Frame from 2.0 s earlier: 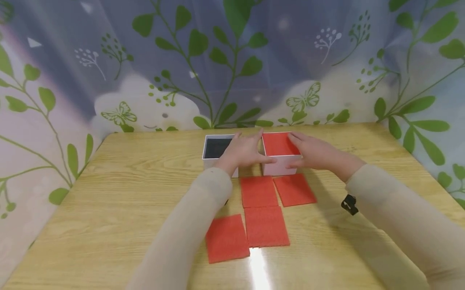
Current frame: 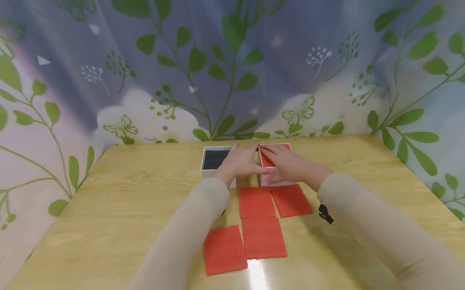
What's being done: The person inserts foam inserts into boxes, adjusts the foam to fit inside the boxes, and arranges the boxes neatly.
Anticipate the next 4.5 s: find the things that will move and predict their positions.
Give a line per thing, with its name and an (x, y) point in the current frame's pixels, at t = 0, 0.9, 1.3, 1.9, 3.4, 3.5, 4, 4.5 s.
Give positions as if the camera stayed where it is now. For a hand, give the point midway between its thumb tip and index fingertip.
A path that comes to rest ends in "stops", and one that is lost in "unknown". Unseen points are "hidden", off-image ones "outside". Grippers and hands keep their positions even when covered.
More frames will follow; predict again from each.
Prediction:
right hand: (263, 164) (261, 164) (268, 163) (275, 161) (289, 170) (287, 171) (280, 173) (270, 174)

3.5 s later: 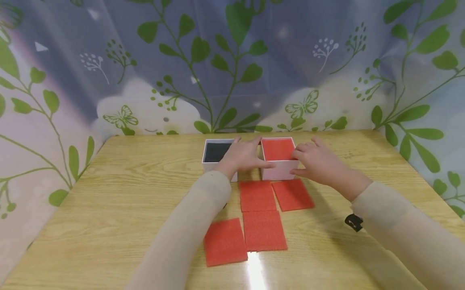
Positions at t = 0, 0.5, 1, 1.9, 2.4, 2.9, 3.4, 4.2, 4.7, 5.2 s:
right hand: (290, 166) (282, 168) (272, 169) (270, 169) (270, 169) (270, 169) (269, 169) (267, 167) (272, 160) (278, 159)

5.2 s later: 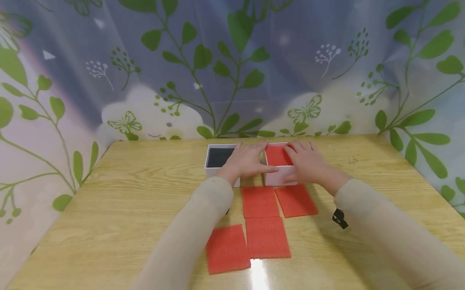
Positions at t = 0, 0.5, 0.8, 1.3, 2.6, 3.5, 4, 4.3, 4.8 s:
right hand: (281, 163) (287, 163) (292, 170) (289, 172) (267, 163) (282, 170) (286, 175) (288, 176) (291, 183)

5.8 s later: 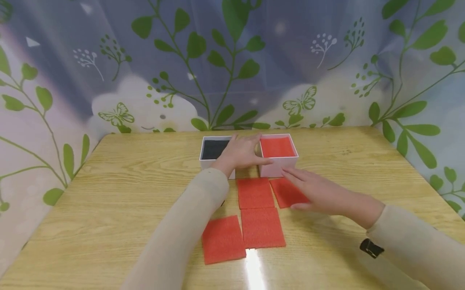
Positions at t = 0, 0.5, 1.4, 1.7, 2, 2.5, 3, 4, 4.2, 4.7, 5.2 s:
red foam square: (290, 193) (290, 193) (290, 195) (290, 196) (291, 194) (292, 192) (293, 186) (290, 161) (288, 159) (283, 155) (280, 153)
right hand: (284, 188) (286, 190) (284, 193) (283, 193) (285, 190) (284, 189) (286, 183) (285, 162) (283, 160) (278, 159) (276, 161)

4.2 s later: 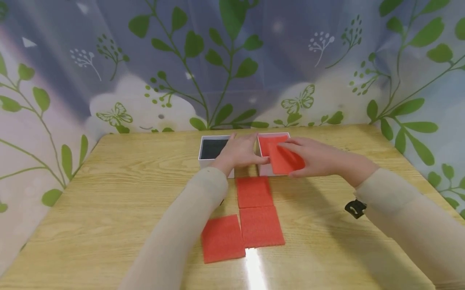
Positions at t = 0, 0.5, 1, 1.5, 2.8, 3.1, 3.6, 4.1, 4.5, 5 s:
red foam square: (286, 158) (281, 154) (279, 151) (276, 150) (276, 146) stops
right hand: (281, 159) (277, 158) (275, 160) (274, 160) (276, 155) stops

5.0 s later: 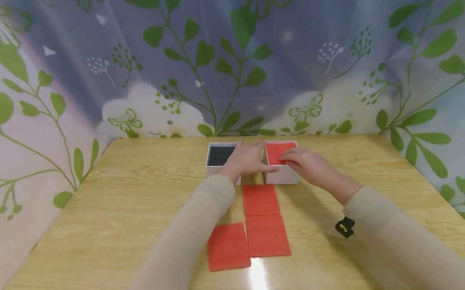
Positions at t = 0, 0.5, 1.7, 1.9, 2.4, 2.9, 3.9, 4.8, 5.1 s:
right hand: (281, 162) (281, 163) (288, 170) (288, 170) (280, 170) (273, 168) (278, 162) (283, 162) (282, 161)

